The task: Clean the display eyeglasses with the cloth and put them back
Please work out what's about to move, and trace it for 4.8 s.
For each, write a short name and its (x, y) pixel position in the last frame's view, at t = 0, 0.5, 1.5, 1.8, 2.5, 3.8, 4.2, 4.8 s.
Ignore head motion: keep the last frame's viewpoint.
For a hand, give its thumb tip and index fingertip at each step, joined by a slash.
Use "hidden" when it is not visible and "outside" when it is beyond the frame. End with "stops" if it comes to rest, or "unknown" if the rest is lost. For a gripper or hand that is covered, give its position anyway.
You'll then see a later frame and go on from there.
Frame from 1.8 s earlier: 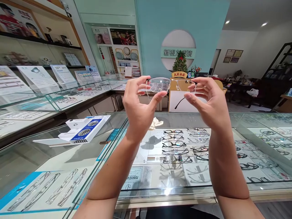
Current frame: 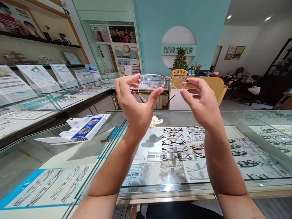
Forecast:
left hand: (164, 91)/(140, 76) (164, 90)/(142, 73) (158, 86)/(145, 76) (161, 86)/(142, 77) (163, 88)/(144, 73) (161, 87)/(138, 72) (161, 88)/(140, 71) (159, 94)/(138, 74)
right hand: (180, 91)/(183, 81) (180, 91)/(184, 81) (179, 88)/(187, 79) (179, 90)/(183, 81) (178, 90)/(186, 76) (190, 81)/(184, 79) (190, 81)/(184, 79) (188, 83)/(184, 83)

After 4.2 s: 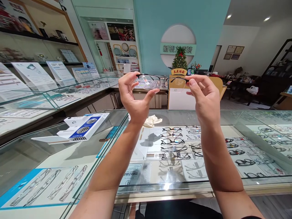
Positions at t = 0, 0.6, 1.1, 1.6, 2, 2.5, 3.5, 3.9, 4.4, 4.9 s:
thin metal-frame eyeglasses: (164, 79) (165, 83) (162, 103) (152, 169) (153, 184) (151, 169) (144, 142) stops
left hand: (161, 87)/(140, 70) (159, 94)/(137, 73) (158, 111)/(140, 93) (157, 196)/(144, 158) outside/(122, 190) (156, 195)/(155, 188) (141, 141)/(141, 144) (143, 156)/(141, 154) (154, 190)/(155, 196) (156, 191)/(155, 198)
right hand: (189, 81)/(183, 78) (188, 82)/(183, 82) (184, 100)/(180, 100) (164, 195)/(168, 193) outside/(160, 207) (156, 201)/(150, 190) (216, 158)/(226, 172) (217, 157)/(227, 171) (219, 157)/(229, 170) (222, 154)/(235, 165)

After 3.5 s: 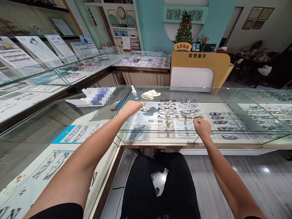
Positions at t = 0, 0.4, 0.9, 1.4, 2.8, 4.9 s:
thin metal-frame eyeglasses: (143, 109) (143, 108) (143, 108) (143, 108) (141, 108) (141, 115)
white display drawer with glass front: (157, 145) (157, 145) (158, 143) (159, 142) (155, 183) hidden
left hand: (140, 107)/(140, 110) (141, 115)/(140, 114) (151, 142)/(152, 145) (152, 143)/(152, 146) (149, 184)/(144, 188) unknown
right hand: (195, 120)/(199, 127) (196, 119)/(200, 126) (197, 119)/(201, 126) (199, 117)/(206, 122) (137, 104)/(142, 109) (140, 116)/(141, 116)

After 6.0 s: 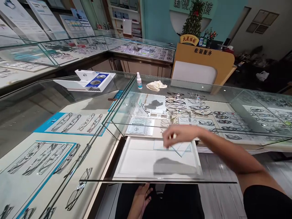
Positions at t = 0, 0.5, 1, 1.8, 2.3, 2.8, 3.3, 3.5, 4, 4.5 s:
thin dark-rimmed eyeglasses: (176, 109) (176, 108) (177, 110) (165, 132) stops
black thick-rimmed eyeglasses: (175, 102) (175, 102) (175, 102) (175, 102) (175, 102) (175, 102) (175, 102) (175, 102) (174, 99) (171, 153)
right hand: (163, 148)/(166, 150) (177, 113)/(177, 110) (177, 110)/(177, 111) (166, 133)/(166, 134) (166, 132)/(167, 133) (167, 127)/(168, 131) (168, 141)/(167, 144) (177, 103)/(176, 106) (176, 103)/(175, 103) (173, 154)/(175, 154)

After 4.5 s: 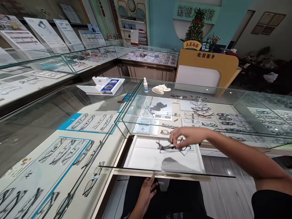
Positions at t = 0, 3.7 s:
black thick-rimmed eyeglasses: (173, 147) (165, 110)
right hand: (175, 148)/(177, 149) (158, 159)/(168, 160)

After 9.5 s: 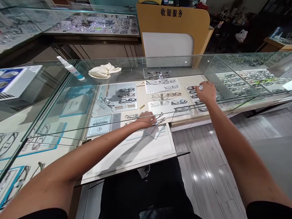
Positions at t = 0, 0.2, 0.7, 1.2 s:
dark round-rimmed eyeglasses: (156, 119) (159, 114) (161, 111) (162, 111)
left hand: (155, 121)/(155, 123) (157, 115)/(157, 117) (159, 112)/(159, 114) (161, 112)/(159, 114)

